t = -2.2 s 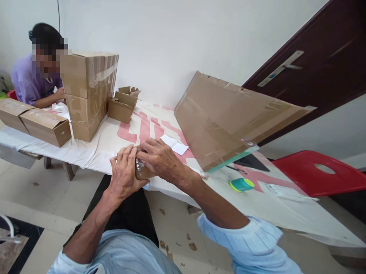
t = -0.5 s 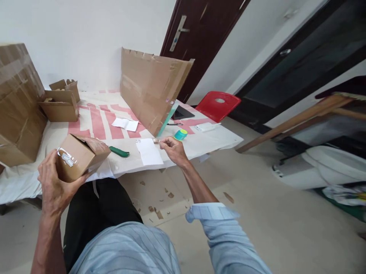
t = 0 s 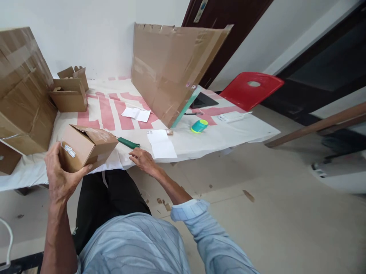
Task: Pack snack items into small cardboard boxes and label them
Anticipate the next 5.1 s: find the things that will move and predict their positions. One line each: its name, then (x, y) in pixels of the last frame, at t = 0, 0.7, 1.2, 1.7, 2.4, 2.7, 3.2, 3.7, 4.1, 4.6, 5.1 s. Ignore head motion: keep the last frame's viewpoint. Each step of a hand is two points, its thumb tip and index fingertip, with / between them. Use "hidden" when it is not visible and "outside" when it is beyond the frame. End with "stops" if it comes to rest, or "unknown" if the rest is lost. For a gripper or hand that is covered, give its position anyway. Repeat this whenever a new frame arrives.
small label sticker: hidden hidden hidden (153, 142) (155, 131) (154, 131) (154, 131) (153, 132) (154, 131) (153, 133) hidden
left hand: (89, 164)/(62, 141) (89, 165)/(62, 143) (89, 165)/(62, 143) (88, 162)/(59, 139) (87, 161)/(55, 141) (86, 161)/(54, 141) (88, 161)/(55, 140) (87, 161)/(56, 140) (87, 161)/(58, 140) (87, 163)/(59, 142) (94, 168)/(68, 146)
right hand: (130, 157)/(127, 157) (127, 167)/(126, 164) (129, 164)/(128, 167) (153, 143)/(150, 144) (157, 132)/(154, 133) (155, 132)/(153, 133) (155, 132)/(155, 128) (155, 132)/(153, 133) (156, 133)/(153, 131) (155, 141)/(153, 141) (147, 141)/(144, 142)

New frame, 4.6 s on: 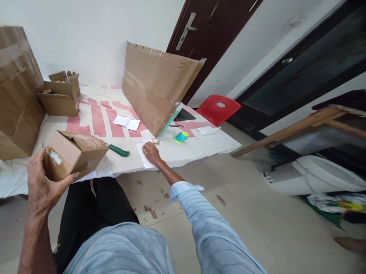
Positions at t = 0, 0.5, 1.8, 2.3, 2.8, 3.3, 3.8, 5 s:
small cardboard box: (75, 155) (77, 159) (63, 174) (66, 176) (67, 176) (68, 177) (66, 178) (72, 176)
green utility knife: (118, 151) (118, 151) (118, 151) (118, 151) (114, 155) (70, 161) (54, 164) (100, 147)
left hand: (77, 171)/(46, 148) (84, 177)/(57, 153) (57, 198)/(31, 176) (55, 194)/(32, 183) (54, 193)/(37, 180) (57, 195)/(39, 177) (58, 196)/(41, 178) (60, 194)/(42, 171)
right hand: (143, 149)/(142, 150) (136, 149)/(133, 150) (84, 172)/(78, 171) (112, 158)/(113, 154) (119, 158)/(117, 156) (71, 161)/(74, 161) (53, 165)/(61, 164) (96, 147)/(103, 145)

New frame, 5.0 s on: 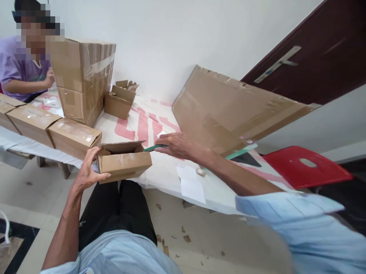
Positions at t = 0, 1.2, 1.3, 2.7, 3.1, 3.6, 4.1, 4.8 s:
small cardboard box: (124, 162) (132, 161) (132, 160) (133, 163) (133, 162) (133, 162) (135, 155) (135, 153)
green utility knife: (154, 148) (167, 167) stops
purple snack pack: hidden (128, 161) (128, 161) (128, 161) (128, 161) (125, 161) (149, 137) (141, 118)
left hand: (111, 172)/(102, 148) (113, 165)/(111, 142) (119, 172)/(111, 141) (121, 176)/(112, 144) (121, 176)/(112, 144) (121, 175)/(112, 144) (122, 156)/(113, 133) (138, 120)/(129, 113)
right hand: (152, 147)/(157, 147) (151, 180)/(148, 180) (147, 181)/(145, 181) (142, 159)/(144, 160) (146, 160)/(149, 158) (135, 165)/(138, 168) (161, 130)/(162, 133) (152, 120)/(145, 115)

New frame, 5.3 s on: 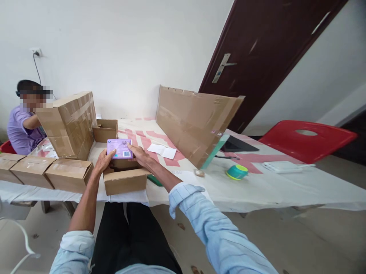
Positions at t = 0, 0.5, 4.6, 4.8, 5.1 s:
small cardboard box: (125, 176) (125, 176) (108, 135) stops
green utility knife: (154, 180) (154, 180) (154, 180) (151, 173) (151, 179)
left hand: (116, 149)/(115, 151) (114, 143)/(113, 149) (119, 146)/(113, 143) (127, 153)/(123, 147) (129, 172)/(128, 159)

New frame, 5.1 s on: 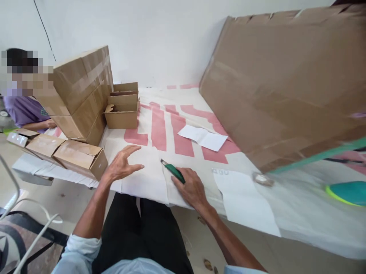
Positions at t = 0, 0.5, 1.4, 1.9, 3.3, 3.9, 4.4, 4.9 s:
small cardboard box: (80, 159) (80, 153) (126, 166) (139, 172) (140, 174) (134, 171) (134, 172) (138, 171)
green utility knife: (173, 171) (173, 166) (173, 168) (179, 174) (182, 176) stops
small label sticker: hidden hidden hidden hidden (116, 180) (125, 182) (124, 184) (136, 184)
left hand: (143, 166)/(144, 149) (79, 165)/(92, 143) (106, 180)/(100, 146) (120, 192)/(108, 156) (128, 198)/(116, 159) (138, 198)/(120, 161) (140, 200)/(122, 162) (135, 194)/(119, 159)
right hand: (174, 176)/(173, 170) (175, 170)/(173, 166) (176, 173)/(174, 168) (176, 175)/(175, 171) (182, 168)/(178, 162) (128, 184)/(129, 185) (127, 182)/(132, 189) (136, 186)/(146, 189)

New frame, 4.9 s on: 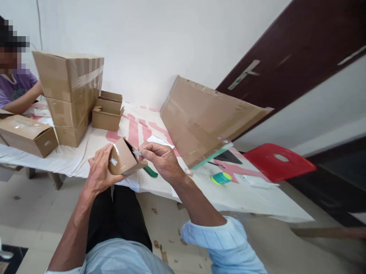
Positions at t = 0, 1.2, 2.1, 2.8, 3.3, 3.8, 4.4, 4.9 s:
small cardboard box: (125, 158) (125, 153) (124, 155) (123, 156) (116, 156) (115, 156) (119, 156) (119, 156)
small label sticker: (137, 153) (179, 162) hidden (176, 166) (178, 165) (180, 165) (166, 167) (147, 176)
left hand: (123, 174)/(115, 144) (125, 165)/(111, 137) (120, 169)/(111, 140) (117, 170)/(109, 141) (107, 164)/(98, 141) (105, 163)/(97, 140) (112, 154)/(110, 149) (150, 178)/(144, 179)
right hand: (140, 151)/(141, 159) (180, 163)/(176, 165) (177, 169)/(174, 167) (178, 167)/(174, 167) unknown

